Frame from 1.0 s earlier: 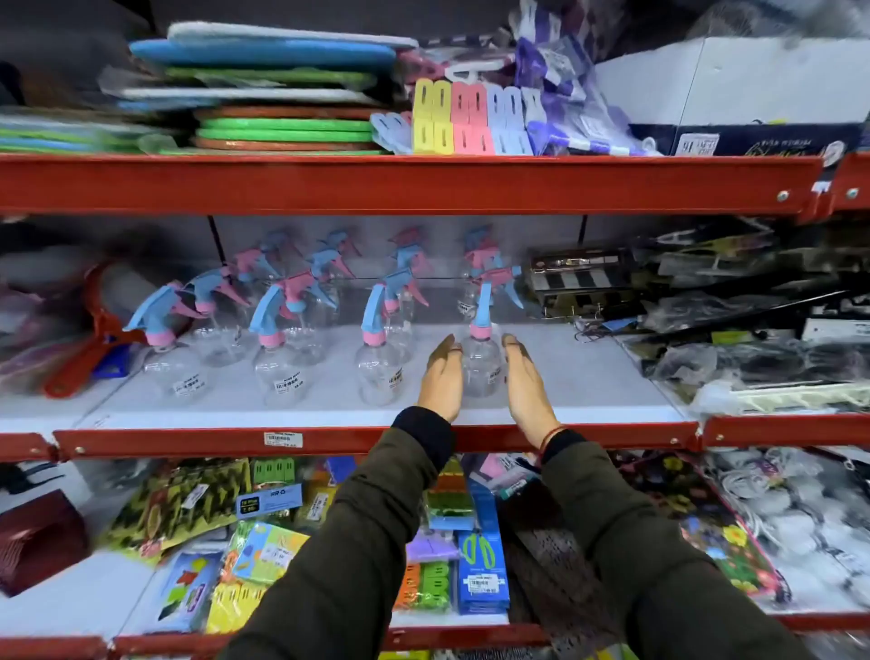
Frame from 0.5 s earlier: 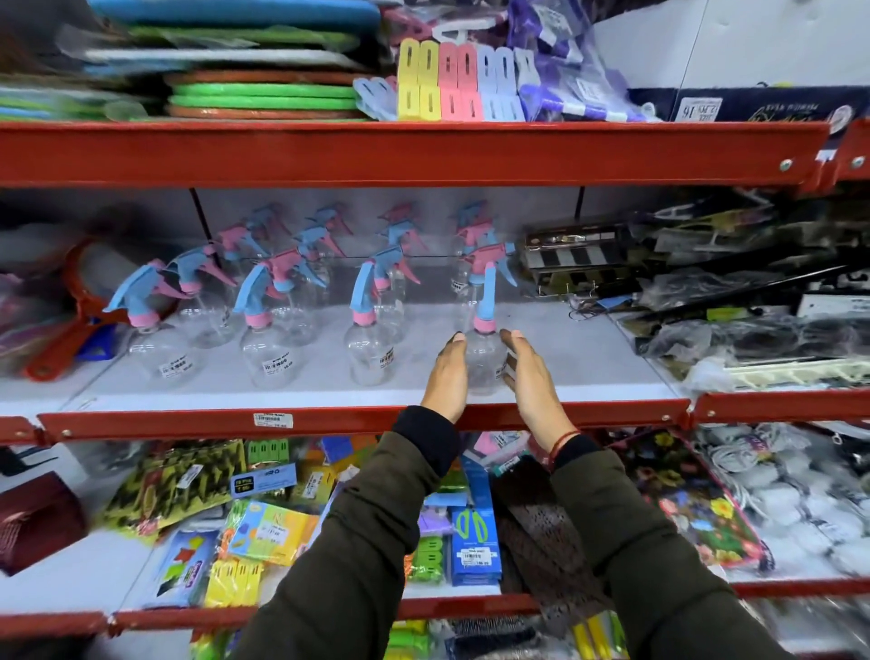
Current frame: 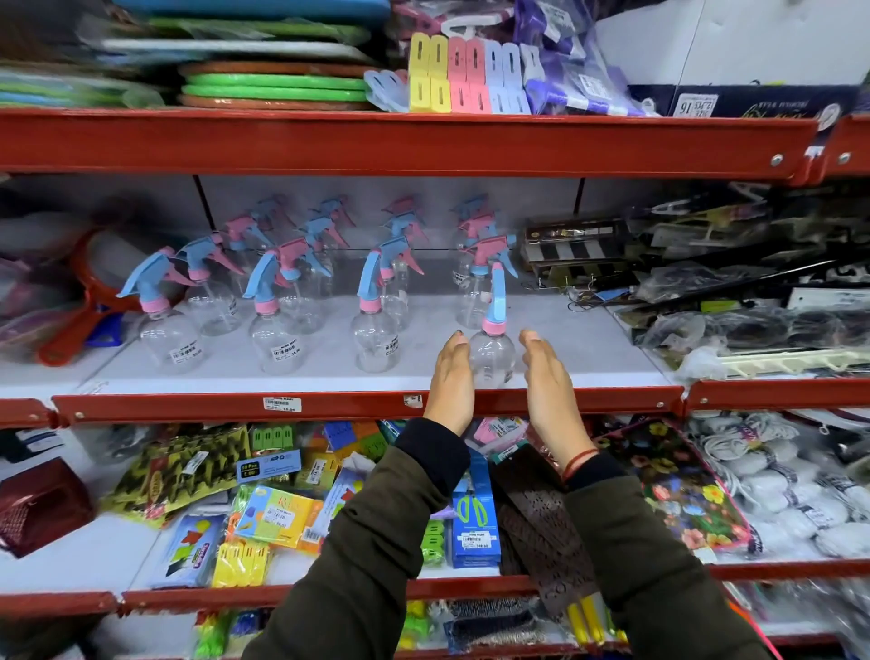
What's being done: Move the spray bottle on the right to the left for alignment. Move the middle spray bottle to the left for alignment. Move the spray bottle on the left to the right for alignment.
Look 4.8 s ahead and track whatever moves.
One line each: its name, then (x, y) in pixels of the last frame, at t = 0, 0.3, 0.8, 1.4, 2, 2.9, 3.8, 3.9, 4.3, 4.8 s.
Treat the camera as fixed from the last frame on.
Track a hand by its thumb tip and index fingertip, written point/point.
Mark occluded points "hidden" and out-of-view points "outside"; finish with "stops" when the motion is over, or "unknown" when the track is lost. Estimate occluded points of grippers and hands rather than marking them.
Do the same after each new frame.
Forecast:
clear spray bottle with blue and pink trigger: (374, 325) (374, 325) (372, 323) (378, 343) stops
clear spray bottle with blue and pink trigger: (273, 327) (273, 327) (273, 327) (273, 327) (273, 327) (248, 345) stops
clear spray bottle with blue and pink trigger: (166, 327) (166, 327) (166, 327) (166, 327) (166, 327) (166, 327) (145, 333) (134, 339) (130, 344) (130, 347)
left hand: (462, 340)/(464, 330) (393, 332)/(394, 314) (338, 311)/(354, 312) (348, 332)/(379, 343) (220, 323)/(226, 313) (180, 335)/(221, 328) (100, 323)/(145, 322) (92, 330)/(126, 324) (62, 343)/(95, 332) (82, 329)/(133, 331)
right hand: (531, 336)/(516, 329) (498, 327)/(464, 320) (386, 307)/(369, 317) (394, 336)/(395, 330) (276, 321)/(282, 313) (244, 342)/(256, 326) (142, 317)/(159, 331) (132, 328)/(149, 344) (146, 324)/(165, 323) (131, 356)/(154, 345)

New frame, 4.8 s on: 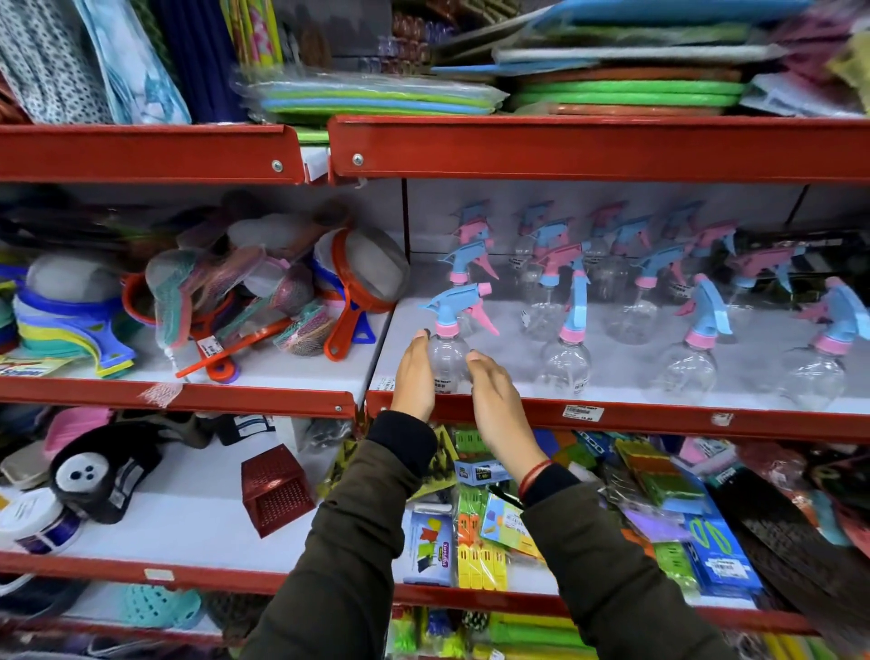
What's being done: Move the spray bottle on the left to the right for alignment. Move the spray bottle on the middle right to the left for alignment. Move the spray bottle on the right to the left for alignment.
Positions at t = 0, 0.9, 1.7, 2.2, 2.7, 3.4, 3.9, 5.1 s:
left hand: (427, 330)/(430, 332) (490, 360)/(506, 336) (552, 339)/(544, 335) (562, 347)/(546, 338) (612, 358)/(588, 330) (695, 354)/(661, 345) (691, 352)/(662, 340) (857, 381)/(812, 356)
right hand: (473, 358)/(467, 348) (581, 376)/(583, 348) (616, 357)/(601, 348) (604, 357)/(592, 346) (712, 372)/(693, 347) (729, 358)/(701, 351) (738, 349)/(708, 343) outside

